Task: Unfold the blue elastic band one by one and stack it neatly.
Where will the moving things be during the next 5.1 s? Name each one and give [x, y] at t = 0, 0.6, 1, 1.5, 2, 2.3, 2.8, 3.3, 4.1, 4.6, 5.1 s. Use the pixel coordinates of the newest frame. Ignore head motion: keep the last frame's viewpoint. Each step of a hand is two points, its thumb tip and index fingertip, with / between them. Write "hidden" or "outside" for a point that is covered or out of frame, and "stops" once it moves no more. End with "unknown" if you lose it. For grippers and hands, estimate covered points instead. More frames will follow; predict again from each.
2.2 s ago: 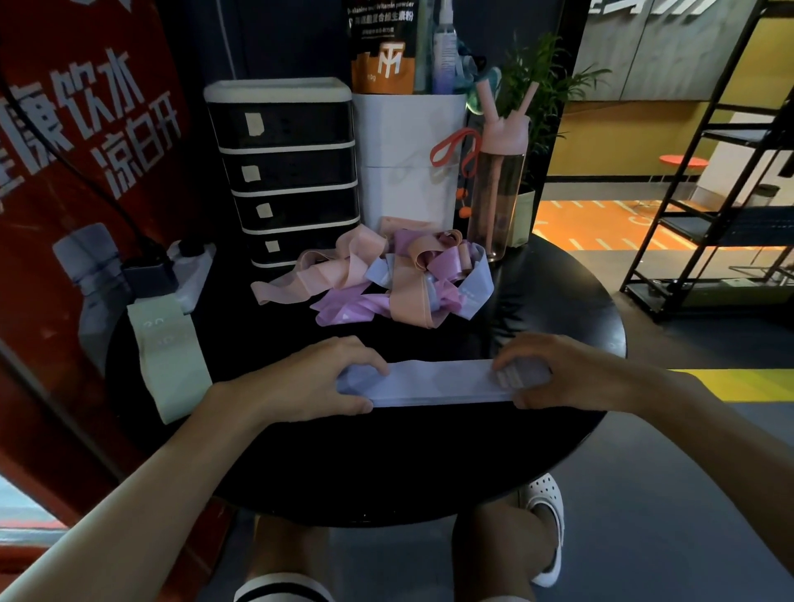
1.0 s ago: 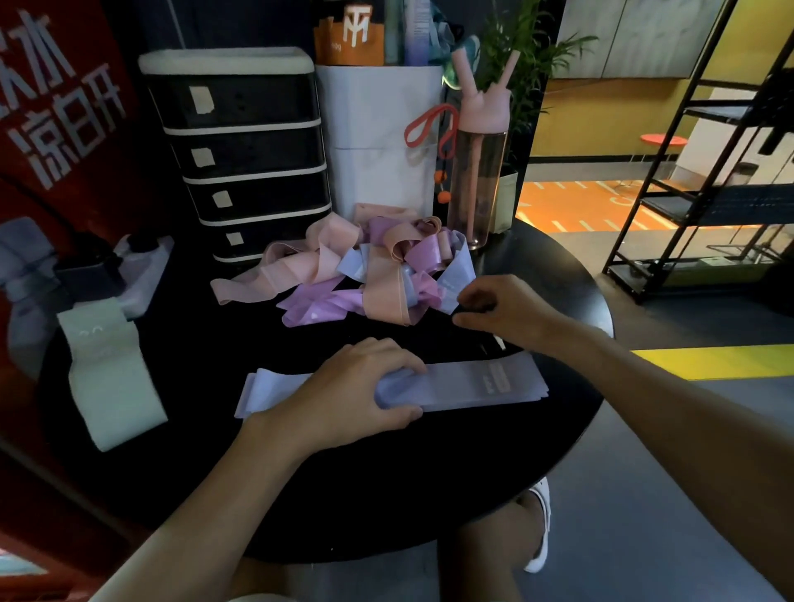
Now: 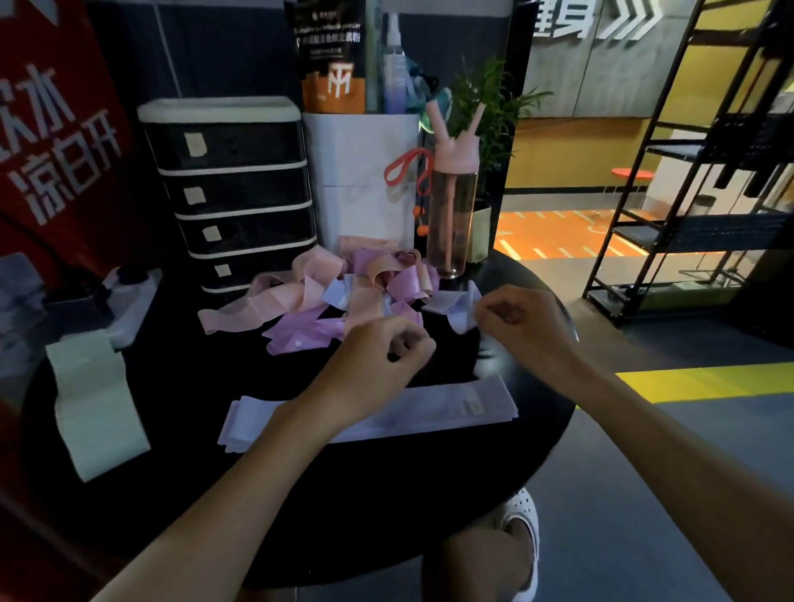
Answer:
stack of blue elastic bands: [391, 413] [391, 413] [391, 413] [391, 413] [391, 413] [391, 413] [391, 413] [391, 413] [382, 431] [379, 419] [379, 419]
blue elastic band: [455, 307] [441, 315] [417, 286] [407, 278] [389, 314] [383, 345] [368, 390] [370, 419] [380, 417] [372, 411] [372, 411]
left hand: [430, 343]/[432, 349] [402, 273]/[417, 285] [418, 274]/[418, 261] [388, 278]/[393, 292] [355, 306]/[363, 296] [329, 348]/[334, 338] [284, 376]/[272, 372] [290, 394]/[283, 399] [330, 447]/[338, 402] [368, 411]/[372, 381] [397, 409]/[390, 389]
right hand: [476, 311]/[473, 314] [458, 297]/[440, 276] [426, 237]/[436, 248] [482, 226]/[480, 225] [495, 274]/[498, 272] [512, 302]/[512, 279] [497, 342]/[487, 348] [488, 388]/[486, 396] [481, 428]/[472, 390] [474, 420]/[469, 390] [396, 310]/[396, 302]

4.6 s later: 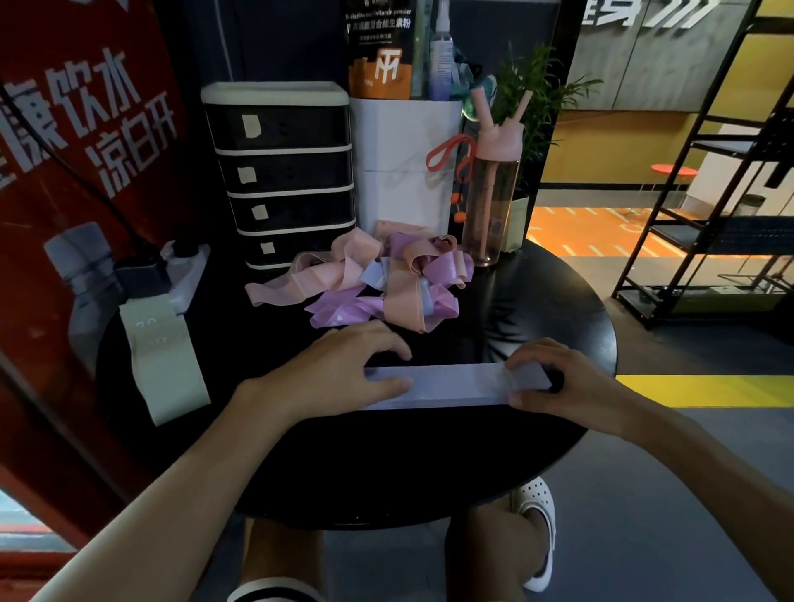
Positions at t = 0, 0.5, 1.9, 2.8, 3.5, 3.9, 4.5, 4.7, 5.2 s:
blue elastic band: [427, 298] [427, 294] [452, 254] [423, 253] [398, 258] [406, 280] [396, 329] [402, 350] [416, 379]
pink elastic band: [403, 298] [403, 298] [416, 263] [409, 314] stops
left hand: [410, 381]/[413, 355] [436, 382]/[428, 365] [409, 297]/[419, 225] [412, 240]/[416, 230] [386, 227]/[408, 229] [387, 254]/[387, 259] [362, 308]/[358, 307] [355, 336]/[352, 331] [352, 363]/[347, 362]
right hand: [508, 399]/[505, 370] [435, 291]/[434, 284] [442, 215]/[439, 215] [438, 224]/[436, 207] [437, 244]/[408, 209] [436, 275]/[417, 255] [478, 323]/[474, 314] [490, 338]/[480, 341] [505, 359]/[493, 362]

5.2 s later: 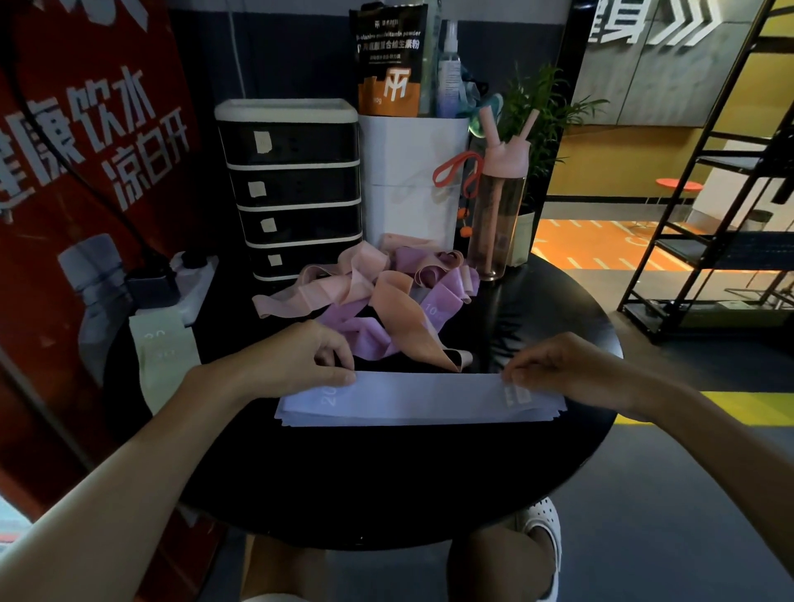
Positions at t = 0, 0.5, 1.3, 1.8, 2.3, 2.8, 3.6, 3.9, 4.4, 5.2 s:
blue elastic band: hidden hidden hidden hidden [406, 288] [421, 256] [398, 242] [415, 241] [415, 251] [413, 329]
pink elastic band: [409, 323] [409, 323] [409, 323] [410, 304] [412, 317] [415, 323] [407, 325] stops
left hand: [358, 379]/[353, 378] [370, 421]/[372, 375] [391, 390]/[381, 371] [430, 343]/[422, 328] [425, 348]/[413, 325] [404, 291]/[408, 297] [379, 183]/[387, 162] [389, 188]/[379, 167] [409, 210]/[383, 174] [366, 315]/[363, 320]
right hand: [512, 377]/[499, 380] [514, 422]/[499, 386] [501, 392]/[496, 369] [435, 290]/[431, 293] [429, 287]/[413, 280] [432, 227]/[424, 214] [414, 200]/[423, 154] [417, 183]/[424, 146] [415, 162]/[416, 157] [525, 306]/[512, 282]

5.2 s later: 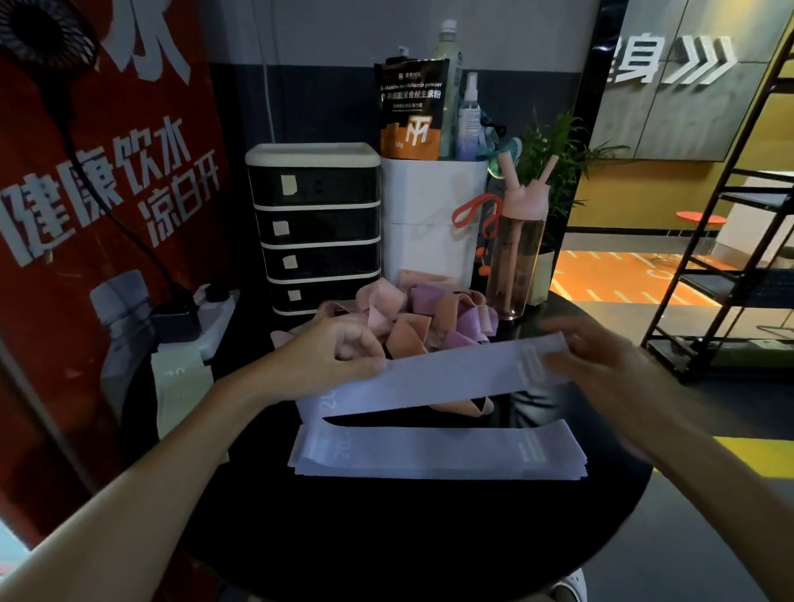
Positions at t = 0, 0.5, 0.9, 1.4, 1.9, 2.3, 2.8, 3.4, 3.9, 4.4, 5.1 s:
blue elastic band: [432, 377] [443, 431] [439, 444] [437, 449] hidden hidden hidden hidden hidden hidden hidden
left hand: [384, 361]/[381, 366] [357, 405]/[354, 397] [353, 412]/[349, 412] [353, 431]/[353, 412] [354, 449]/[341, 443] [345, 446]/[345, 420] [355, 459]/[323, 390] [344, 447]/[342, 425] [333, 444]/[333, 418] [327, 453]/[326, 438] [335, 452]/[331, 435]
right hand: [549, 357]/[535, 332] [562, 407]/[553, 400] [550, 414]/[541, 414] [535, 439]/[531, 405] [533, 455]/[533, 438] [534, 460]/[538, 434] [545, 455]/[556, 412] [536, 453]/[552, 418] [549, 454]/[583, 430] [548, 456]/[583, 432] [551, 449]/[554, 429]

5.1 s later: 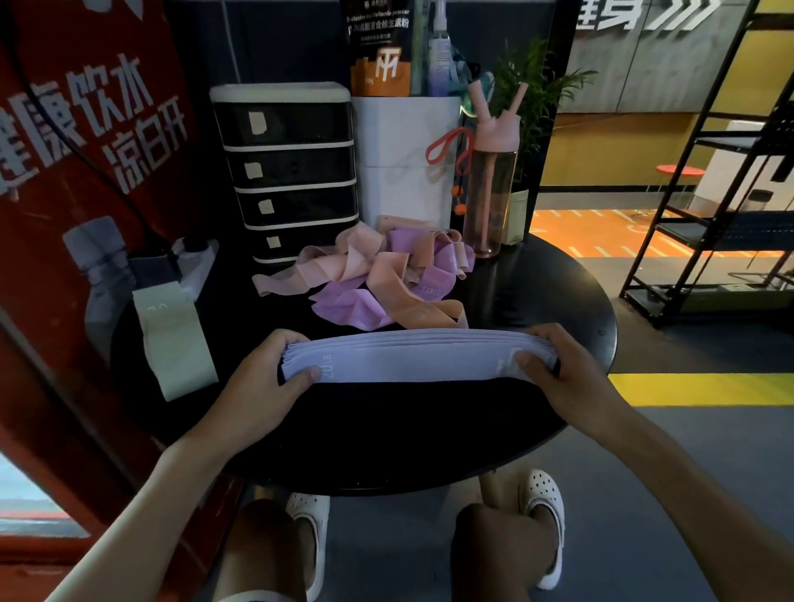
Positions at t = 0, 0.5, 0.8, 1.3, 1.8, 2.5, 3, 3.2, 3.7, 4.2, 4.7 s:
stack of blue elastic bands: [419, 356] [406, 377] [396, 368] [393, 337] [344, 281] [358, 373] [351, 378] [337, 373] [332, 373] [319, 372] [325, 370]
left hand: [317, 368]/[313, 351] [302, 358]/[265, 337] [318, 311]/[269, 264] [362, 245]/[284, 185] [340, 307]/[340, 294] [361, 412]/[331, 407] [304, 366]/[281, 330] [288, 348]/[277, 325] [289, 342]/[261, 318] [283, 346]/[268, 325] [299, 363]/[267, 312]
right hand: [517, 353]/[521, 336] [502, 363]/[509, 350] [452, 332]/[459, 321] [342, 237]/[333, 244] [331, 115]/[336, 146] [395, 287]/[369, 286] [337, 292]/[324, 300] [304, 304]/[301, 317] [289, 330]/[301, 346] [301, 386]/[306, 365] [335, 398]/[343, 362]

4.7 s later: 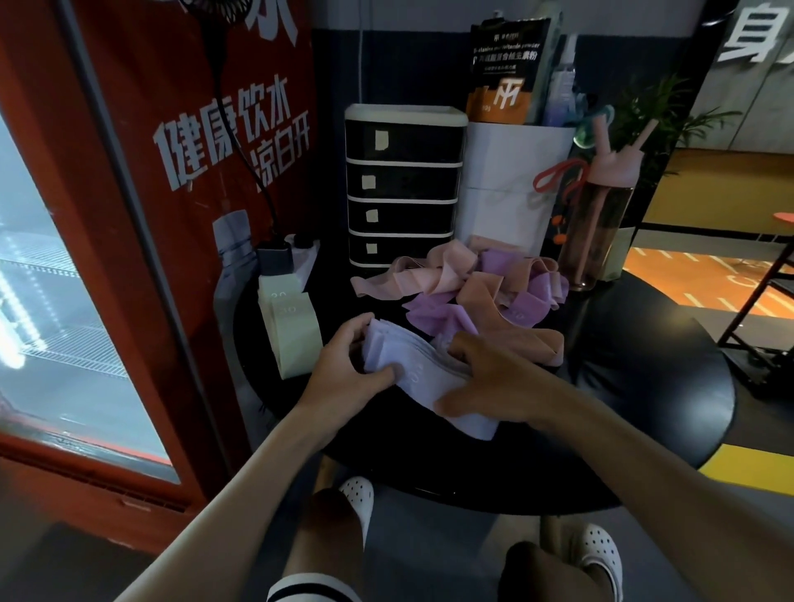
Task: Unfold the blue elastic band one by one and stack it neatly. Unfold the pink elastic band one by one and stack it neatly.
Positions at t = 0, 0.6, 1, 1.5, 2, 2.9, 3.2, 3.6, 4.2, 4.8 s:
stack of blue elastic bands: [427, 377] [451, 388] [457, 391] [465, 391] [376, 293] [342, 313] [349, 317] [350, 322] [342, 316] [342, 316]
pink elastic band: [499, 324] [499, 324] [499, 324] [499, 324] [499, 324] [499, 324] [499, 324] [499, 324] [499, 324] [518, 328]
left hand: [402, 366]/[376, 314] [435, 421]/[421, 329] [433, 409]/[426, 350] [427, 407]/[433, 363] [367, 254]/[358, 231] [338, 274]/[339, 252] [342, 316]/[339, 308] [353, 315]/[347, 317] [491, 341]/[498, 340] [522, 361]/[528, 351]
right hand: [438, 406]/[453, 374] [467, 422]/[457, 365] [470, 413]/[462, 366] [493, 422]/[492, 363] [375, 319]/[396, 309] [344, 343]/[349, 303] [344, 343]/[354, 301] [359, 346]/[365, 306] [541, 365]/[573, 333] [546, 355]/[552, 361]

